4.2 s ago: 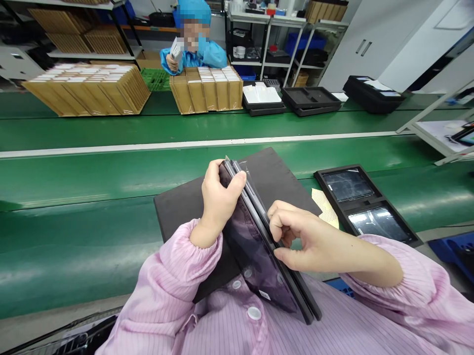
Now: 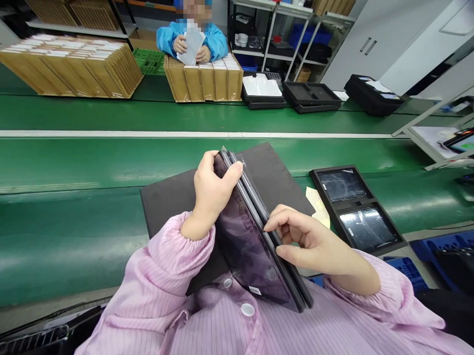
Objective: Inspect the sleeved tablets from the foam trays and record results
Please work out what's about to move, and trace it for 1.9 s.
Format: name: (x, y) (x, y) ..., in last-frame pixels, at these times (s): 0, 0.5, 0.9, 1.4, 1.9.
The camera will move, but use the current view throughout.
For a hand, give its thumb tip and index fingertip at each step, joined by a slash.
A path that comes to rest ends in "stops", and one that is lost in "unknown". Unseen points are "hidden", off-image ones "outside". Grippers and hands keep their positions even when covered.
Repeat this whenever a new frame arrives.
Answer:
sleeved black tablet: (268, 222) (269, 220) (270, 220) (270, 222) (259, 203)
left hand: (238, 164)/(224, 163) (239, 164)/(226, 164) (239, 164)/(226, 164) (237, 164)/(224, 162) (218, 160)/(203, 162)
right hand: (277, 249)/(265, 237) (279, 251)/(279, 247) (278, 251)/(280, 248) (278, 251)/(267, 232) (284, 193)/(283, 188)

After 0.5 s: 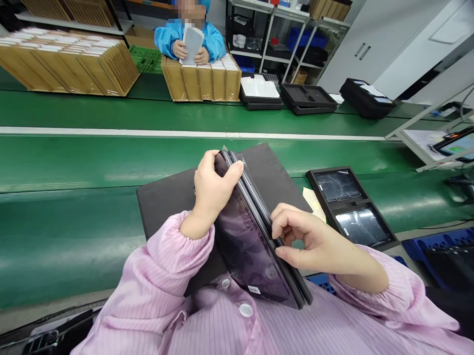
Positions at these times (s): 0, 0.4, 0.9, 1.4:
sleeved black tablet: (267, 220) (268, 220) (268, 222) (257, 203)
left hand: (239, 163)/(225, 163) (239, 163)/(225, 163) (236, 163)/(223, 161) (218, 159)/(202, 161)
right hand: (278, 250)/(278, 245) (277, 250)/(279, 247) (278, 249)/(266, 231) (282, 193)/(281, 188)

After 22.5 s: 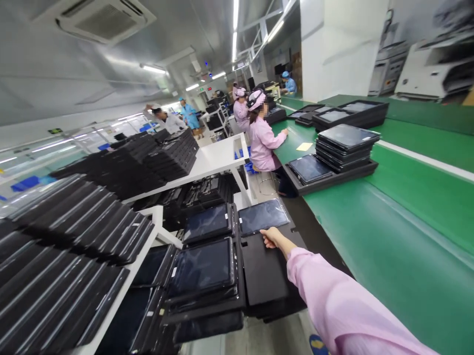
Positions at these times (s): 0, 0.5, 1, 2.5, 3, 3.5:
right hand: (256, 228)/(256, 232) outside unknown

